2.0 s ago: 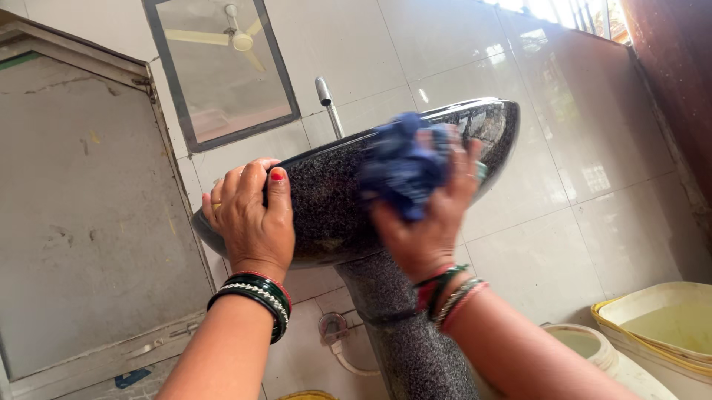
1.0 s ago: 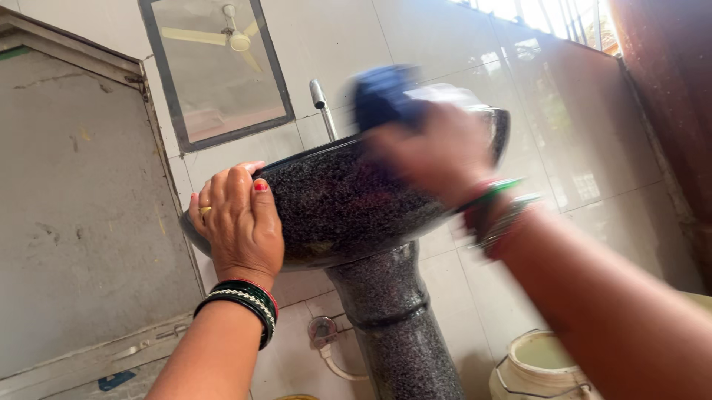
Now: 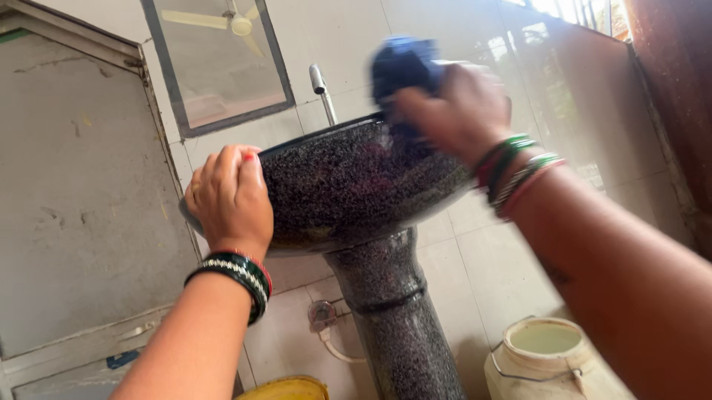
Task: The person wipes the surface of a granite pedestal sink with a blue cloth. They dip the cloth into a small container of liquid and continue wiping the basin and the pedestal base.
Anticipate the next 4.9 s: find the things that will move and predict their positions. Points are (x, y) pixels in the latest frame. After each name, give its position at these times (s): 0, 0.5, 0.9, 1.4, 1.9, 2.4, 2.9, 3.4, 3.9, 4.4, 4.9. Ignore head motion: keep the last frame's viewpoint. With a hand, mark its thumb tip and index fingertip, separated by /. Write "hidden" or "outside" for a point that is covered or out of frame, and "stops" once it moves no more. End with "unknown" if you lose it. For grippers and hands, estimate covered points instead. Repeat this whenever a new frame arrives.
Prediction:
blue and teal cloth: (406, 76) (394, 75) (497, 70) (314, 166) (528, 115) (363, 120) (524, 83) (365, 159) (484, 181) (376, 159) (541, 101)
left hand: (245, 156)/(255, 155) (251, 149)/(259, 157) (253, 150)/(259, 158) (250, 150)/(261, 147) (249, 152)/(259, 149) (267, 151)/(230, 107) (325, 140)/(300, 102) (328, 139)/(305, 106) (329, 138)/(315, 127) stops
right hand: (409, 100)/(425, 109) (392, 112)/(408, 104) (496, 86)/(481, 89) (312, 206)/(316, 124) (507, 134)/(501, 118) (358, 154)/(387, 104) (505, 103)/(492, 82) (354, 193)/(372, 137) (452, 195)/(449, 188) (365, 190)/(396, 134) (526, 107)/(510, 97)

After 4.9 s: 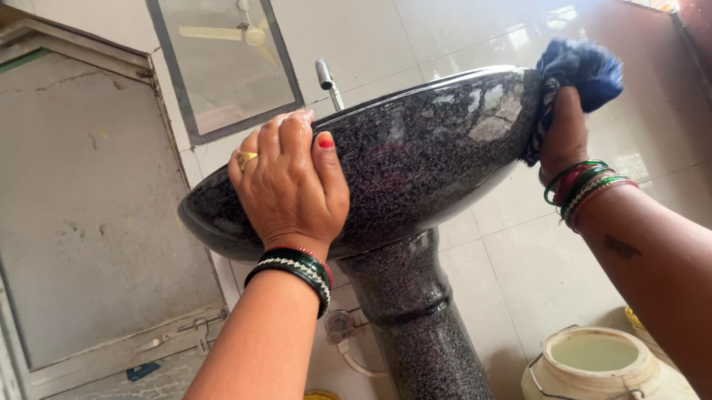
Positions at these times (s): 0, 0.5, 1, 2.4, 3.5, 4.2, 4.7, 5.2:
blue and teal cloth: (576, 80) (415, 148) (553, 64) (572, 103) (583, 68) (420, 108) (580, 81) (557, 134)
left hand: (324, 133)/(308, 116) (322, 128)/(304, 114) (322, 129)/(305, 115) (321, 132)/(308, 119) (323, 131)/(307, 118) (320, 130)/(304, 118) (324, 135)/(313, 127) (335, 139)/(324, 128)
right hand: (559, 88)/(539, 79) (384, 186)/(437, 132) (524, 87)/(520, 68) (566, 101)/(532, 94) (547, 76)/(533, 81) (406, 151)/(446, 93) (564, 92)/(538, 73) (552, 126)/(517, 116)

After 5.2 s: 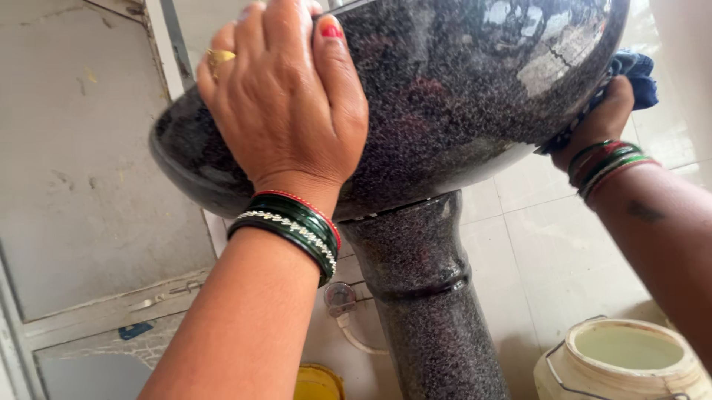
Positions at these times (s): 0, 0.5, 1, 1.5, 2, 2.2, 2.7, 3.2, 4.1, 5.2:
blue and teal cloth: (625, 83) outside (338, 19) (78, 106) (98, 40) (210, 58) (211, 58) (147, 101) (109, 143) (210, 125)
left hand: (323, 32)/(309, 19) (300, 10)/(286, 4) (246, 43)/outside (49, 135)/outside (173, 22)/(91, 51) (317, 40)/(114, 5) (220, 73)/(171, 23) (156, 98)/(108, 80) (94, 122)/(92, 116) (261, 150)/(163, 87)
right hand: (621, 70)/(571, 61) (624, 12)/(611, 1) (312, 94)/outside (128, 169)/outside (188, 151)/outside outside outside outside outside outside

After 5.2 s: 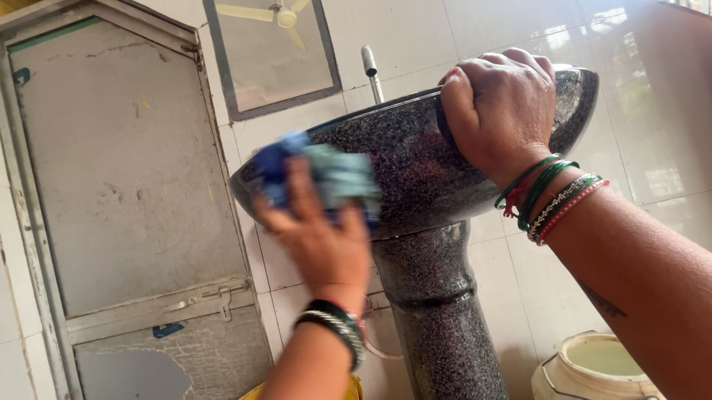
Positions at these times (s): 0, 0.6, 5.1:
blue and teal cloth: (314, 178) (266, 184) (345, 137)
left hand: (341, 193)/(291, 156) (281, 190)/(242, 168) (366, 149)/(324, 107)
right hand: (460, 75)/(457, 93) (457, 79)/(462, 101) (459, 99)/(465, 114)

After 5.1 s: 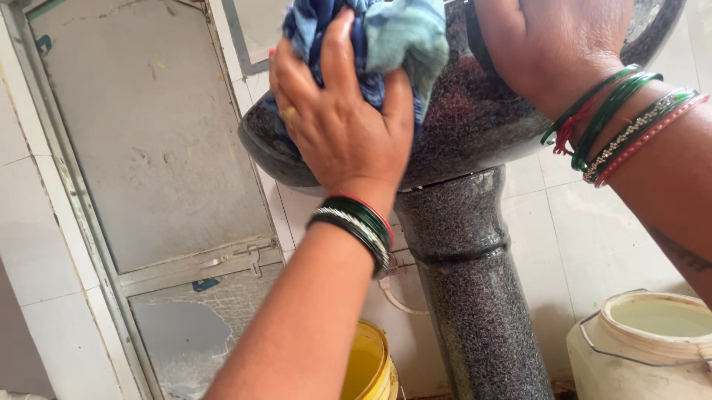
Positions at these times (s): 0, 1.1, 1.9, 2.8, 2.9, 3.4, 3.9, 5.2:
blue and teal cloth: (367, 50) (362, 47) (369, 143) (425, 302) (433, 295) (499, 205) (521, 192) (459, 213)
left hand: (393, 65)/(340, 9) (381, 57)/(336, 16) (397, 162)/(338, 135) (411, 281)/(447, 273) (419, 283)/(451, 275) (437, 225)/(395, 217) (451, 221)/(389, 213) (436, 231)/(406, 216)
right hand: outside/(516, 18) outside/(530, 9) unknown

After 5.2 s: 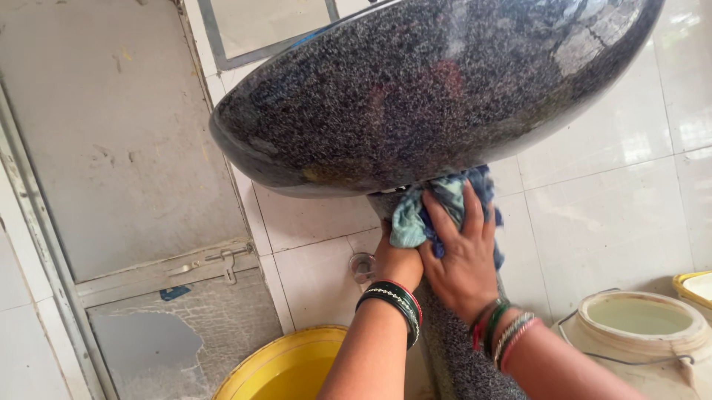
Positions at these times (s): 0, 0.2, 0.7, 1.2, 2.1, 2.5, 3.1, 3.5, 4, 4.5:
blue and teal cloth: (443, 211) (459, 201) (498, 239) (471, 203) (418, 288) (413, 226) (372, 222) (395, 211) (385, 236) (388, 213)
left hand: (418, 232)/(386, 217) (423, 232)/(388, 218) (432, 233)/(387, 222) (425, 232)/(386, 223) (397, 277)/(436, 270) (417, 238)/(373, 235) (383, 221)/(370, 223) (404, 218)/(381, 211) (393, 230)/(382, 222) (403, 221)/(381, 216)
right hand: (431, 242)/(444, 196) (448, 221)/(466, 184) (490, 239)/(491, 242) (456, 229)/(482, 202) (438, 305)/(420, 273) (490, 192)/(504, 169) (470, 197)/(500, 170) (471, 197)/(499, 167) (456, 200)/(496, 163) (473, 203)/(493, 168)

